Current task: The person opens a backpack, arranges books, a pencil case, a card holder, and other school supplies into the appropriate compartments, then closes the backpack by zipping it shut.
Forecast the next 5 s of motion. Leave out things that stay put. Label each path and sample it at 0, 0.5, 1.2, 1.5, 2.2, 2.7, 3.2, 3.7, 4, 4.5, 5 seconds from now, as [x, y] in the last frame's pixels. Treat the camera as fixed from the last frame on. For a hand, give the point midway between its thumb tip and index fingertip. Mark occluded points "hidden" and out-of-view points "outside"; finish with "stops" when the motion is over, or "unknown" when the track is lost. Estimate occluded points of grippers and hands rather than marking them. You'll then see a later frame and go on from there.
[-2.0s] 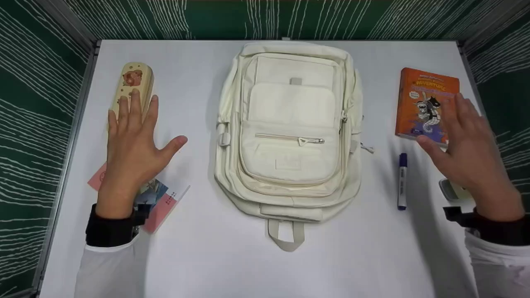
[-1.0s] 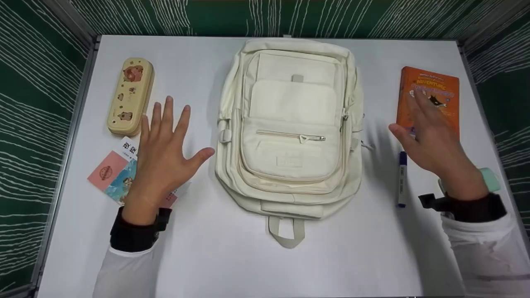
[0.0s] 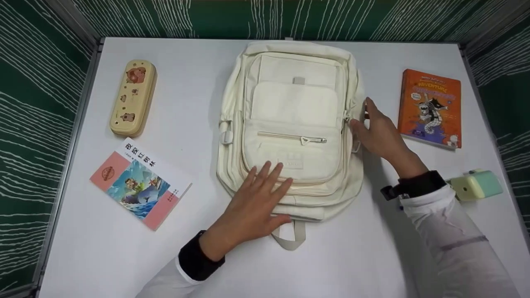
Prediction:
cream backpack: [291, 132] [291, 132] [290, 131] [290, 130] [290, 125] [291, 121] [293, 120] [295, 118] [298, 115] [297, 115] [294, 113]
left hand: [300, 196] [300, 201] [291, 198] [281, 195] [263, 184] [251, 170] [240, 163] [233, 147] [236, 139] [260, 175] [245, 162]
right hand: [370, 107] [360, 118] [369, 127] [366, 131] [366, 143] [362, 152] [357, 162] [348, 169] [343, 171] [339, 172] [325, 174]

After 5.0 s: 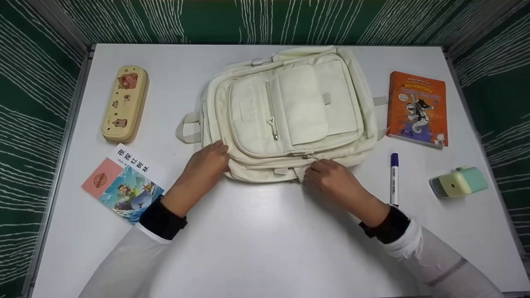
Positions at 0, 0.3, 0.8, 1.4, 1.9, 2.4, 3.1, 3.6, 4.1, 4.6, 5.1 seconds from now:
left hand: [239, 164] [233, 157] [232, 153] [258, 168] [301, 197] [294, 198] [278, 189] [263, 188] [244, 183] [218, 170] [209, 152]

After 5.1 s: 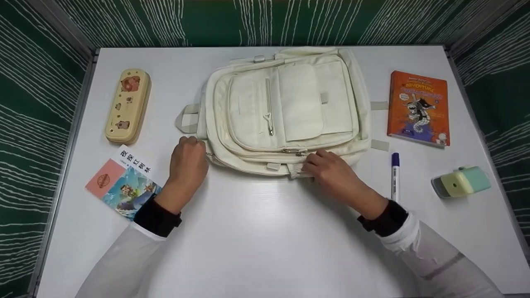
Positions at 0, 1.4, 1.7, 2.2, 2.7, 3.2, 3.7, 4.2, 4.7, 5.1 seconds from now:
cream backpack: [285, 113] [287, 115] [286, 115] [286, 116] [285, 118] [284, 118] [284, 121] [287, 123] [289, 126] [292, 127]
left hand: [210, 152] [217, 183] [233, 197] [253, 209] [275, 213] [279, 206] [268, 203] [249, 196] [234, 184] [224, 174]
right hand: [320, 169] [339, 162] [344, 155] [349, 147] [355, 139] [296, 189] [301, 194] [311, 192] [317, 193] [323, 195]

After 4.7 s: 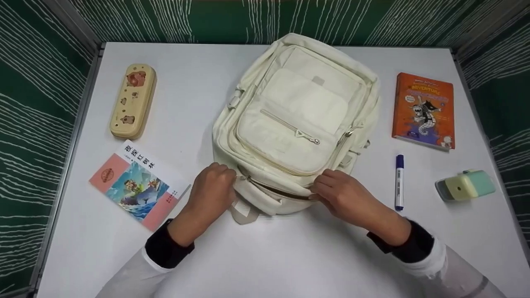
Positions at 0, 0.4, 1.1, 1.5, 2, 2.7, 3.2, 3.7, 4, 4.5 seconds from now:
left hand: [238, 182] [228, 171] [226, 187] [234, 205] [244, 207] [243, 195] [226, 177] [217, 153] [219, 139] [224, 119]
right hand: [321, 193] [327, 195] [339, 191] [347, 178] [334, 181] [291, 183] [295, 184] stops

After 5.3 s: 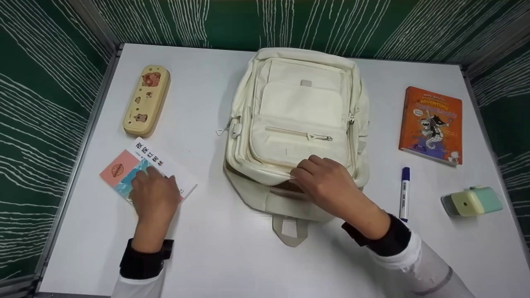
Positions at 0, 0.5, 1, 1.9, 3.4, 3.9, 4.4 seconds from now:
pink and white illustrated book: [147, 180] [148, 183] [151, 179] [197, 191] [289, 170] hidden hidden
left hand: [173, 173] [156, 188] [157, 192] [183, 195] [282, 151] unknown
right hand: [303, 173] [306, 167] [307, 166] [314, 148] [316, 147] [318, 153] [315, 159]

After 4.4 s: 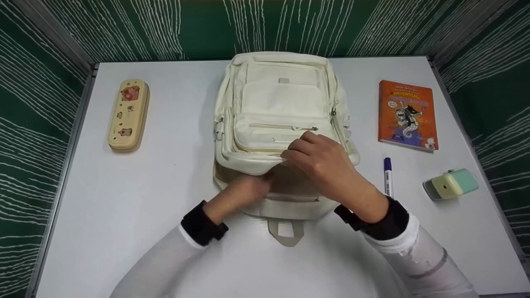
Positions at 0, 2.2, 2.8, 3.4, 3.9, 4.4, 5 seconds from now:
orange book: [407, 116] [407, 114] [408, 113] [412, 105] [421, 85] [429, 87] [344, 222]
left hand: [286, 179] [275, 178] [275, 177] [275, 176] [275, 173] [278, 167] [283, 156]
right hand: [295, 158] [427, 133] [432, 132] [432, 117] [449, 97] [459, 114] [383, 197]

